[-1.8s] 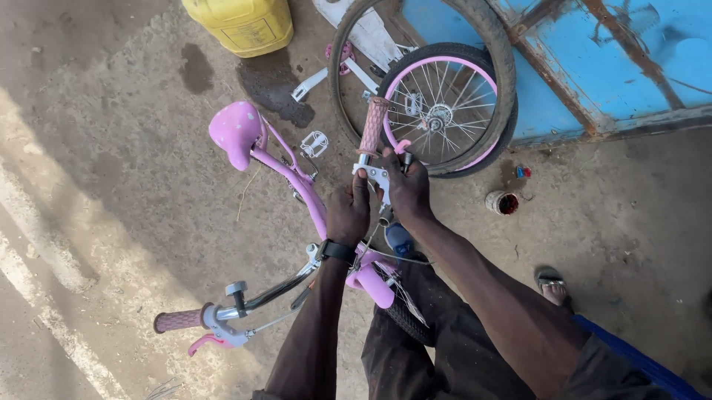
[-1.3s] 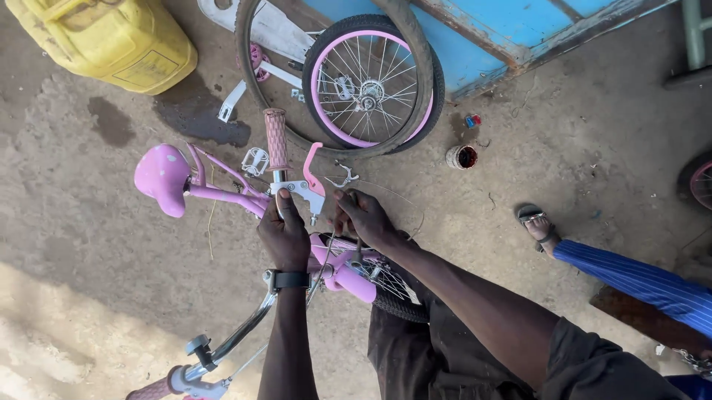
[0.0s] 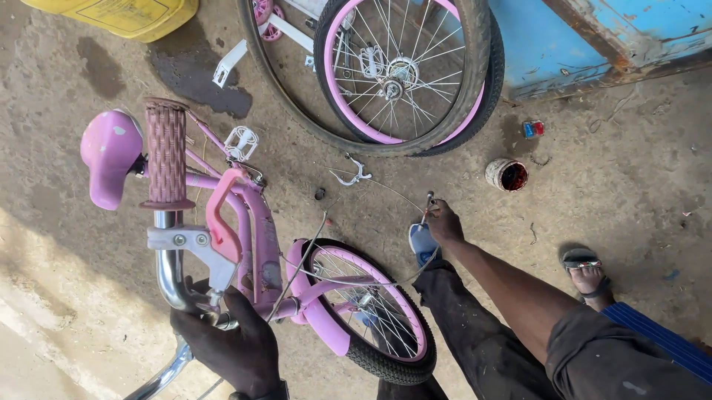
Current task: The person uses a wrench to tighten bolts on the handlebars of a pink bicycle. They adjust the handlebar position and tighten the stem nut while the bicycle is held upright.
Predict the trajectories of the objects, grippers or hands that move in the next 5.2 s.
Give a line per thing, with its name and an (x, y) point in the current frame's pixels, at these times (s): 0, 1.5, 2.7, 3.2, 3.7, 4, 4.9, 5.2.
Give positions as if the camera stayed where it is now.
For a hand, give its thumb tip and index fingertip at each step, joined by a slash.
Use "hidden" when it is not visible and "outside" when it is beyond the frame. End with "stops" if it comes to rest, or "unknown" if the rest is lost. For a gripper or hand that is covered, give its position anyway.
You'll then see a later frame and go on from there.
Y-shaped socket wrench: (428, 208) (605, 280) stops
left hand: (224, 294)/(199, 298) outside unknown
right hand: (426, 211)/(429, 205) outside outside outside outside outside outside outside

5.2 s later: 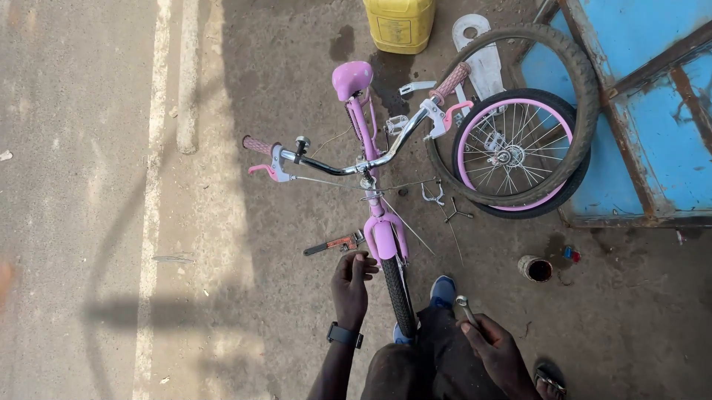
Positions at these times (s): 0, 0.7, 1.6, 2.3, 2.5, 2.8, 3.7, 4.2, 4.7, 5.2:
pink children's bicycle: (370, 183) (321, 134) (309, 78) (310, 104) (333, 140) (334, 141) (327, 148) (358, 159) (350, 130) (350, 142)
silver combination wrench: (472, 318) (416, 169) (397, 147) (416, 132) (418, 144) (415, 144) (395, 138) (432, 193) (402, 167) (404, 160)
left hand: (360, 254)/(370, 253) (230, 158)/(242, 174) (276, 158)/(304, 162) (323, 152)/(313, 138) (323, 173)/(316, 149) (319, 183)/(308, 151) (310, 191)/(300, 172) (289, 155)/(265, 129) (239, 150)/(252, 157) (240, 149)/(251, 161)
right hand: (470, 322)/(458, 324) (418, 150)/(409, 143) (409, 119)/(396, 138) (388, 173)/(387, 152) (392, 180)/(401, 174) (381, 187)/(394, 182) (359, 167)/(363, 163) (423, 175)/(427, 175) (436, 143)/(402, 152) (426, 132)/(397, 147)

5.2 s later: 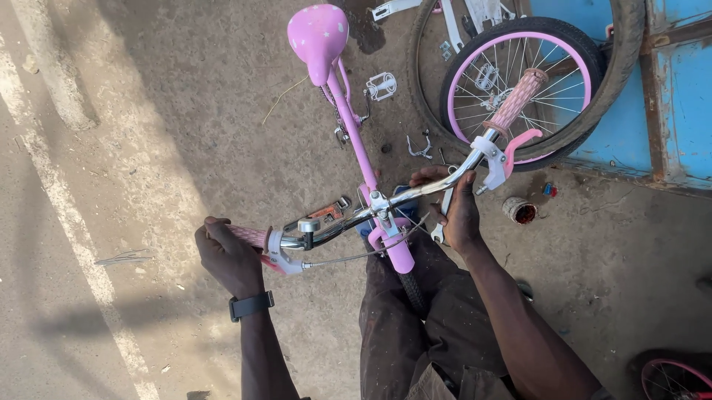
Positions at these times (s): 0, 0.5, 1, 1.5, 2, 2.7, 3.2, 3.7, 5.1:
pink children's bicycle: (379, 207) (390, 210) (391, 207) (397, 215) (406, 212) (400, 205) (400, 209) (403, 204) (389, 192)
silver combination wrench: (445, 206) (430, 280) (405, 246) (388, 260) (390, 249) (394, 251) (387, 256) (376, 271) hidden
left hand: (207, 224)/(226, 230) (372, 281)/(380, 280) (387, 197)/(383, 192) (393, 192)/(377, 203) (403, 196)/(390, 204) (394, 191)/(380, 201) (398, 192)/(381, 202) (395, 196)/(382, 200) (397, 188)/(383, 191)
right hand: (479, 173)/(426, 178) (424, 270)/(412, 250) (410, 257)/(406, 244) (386, 265)/(393, 241) (393, 253)/(391, 229) (395, 265)/(396, 241) (384, 260)/(393, 232) (365, 247)/(370, 244) unknown

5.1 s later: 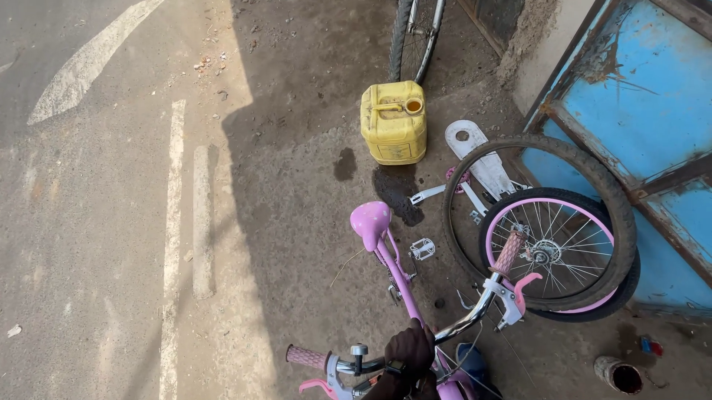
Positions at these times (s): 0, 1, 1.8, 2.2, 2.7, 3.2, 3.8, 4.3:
pink children's bicycle: (423, 333) (428, 349) (428, 347) (430, 343) (436, 340) (437, 338) (415, 346) (406, 365)
silver combination wrench: hidden (433, 380) outside (416, 397) outside (455, 394) (509, 223) (501, 235)
left hand: (429, 329)/(419, 333) (427, 335)/(417, 344) (427, 331)/(420, 349) (429, 330)/(417, 347) (429, 331)/(423, 347) (430, 331)/(423, 347) (287, 348)/(277, 350) (288, 377)/(286, 373)

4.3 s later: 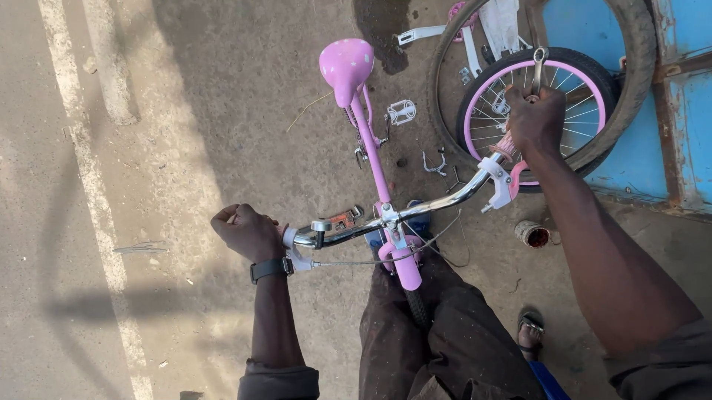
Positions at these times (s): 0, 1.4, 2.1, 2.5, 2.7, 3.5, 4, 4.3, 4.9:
pink children's bicycle: (388, 216) (402, 215) (411, 216) (412, 218) (414, 215) (418, 212) (446, 202) (474, 179) (478, 170)
silver combination wrench: (536, 80) (473, 287) (408, 262) (412, 255) (422, 267) (437, 259) (473, 255) (542, 202) (527, 193)
left hand: (241, 215)/(239, 210) (389, 285)/(391, 274) (407, 203)/(394, 213) (404, 203)/(397, 213) (405, 201)/(399, 213) (412, 201)/(400, 207) (431, 183)/(427, 176) (555, 119)/(541, 119) (538, 131)/(524, 139)
right hand: (510, 88)/(515, 104) (470, 287)/(459, 269) (407, 261)/(394, 260) (413, 259)/(401, 255) (417, 259)/(404, 252) (425, 269)/(417, 257) (466, 246)/(462, 240) (549, 177)/(527, 178) (509, 173)/(507, 185)

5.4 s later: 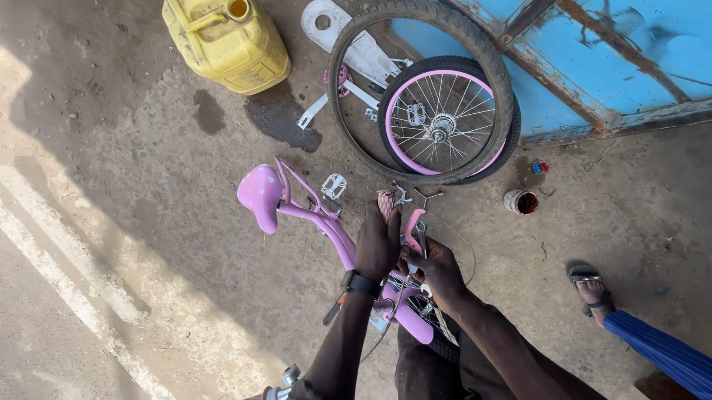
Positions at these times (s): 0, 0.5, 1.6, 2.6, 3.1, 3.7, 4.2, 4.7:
pink children's bicycle: (365, 278) (361, 291) (356, 303) (361, 306) (356, 294) (356, 297) (353, 305) (353, 305)
silver combination wrench: (423, 247) (421, 240) (433, 243) (429, 226) (427, 226) (430, 238) (434, 250) (424, 247)
left hand: (397, 209)/(385, 210) (365, 253)/(385, 269) (370, 243)/(394, 265) (371, 244)/(393, 269) (376, 239)/(397, 263) (382, 237)/(398, 265) (371, 249)/(399, 270) (373, 244)/(391, 271)
right hand: (396, 249)/(400, 251) (397, 237)/(398, 251) (417, 231)/(417, 253) (409, 214)/(409, 235) (416, 219)/(412, 236) (415, 218)/(412, 237) (418, 230)/(412, 243) (414, 227)/(409, 242)

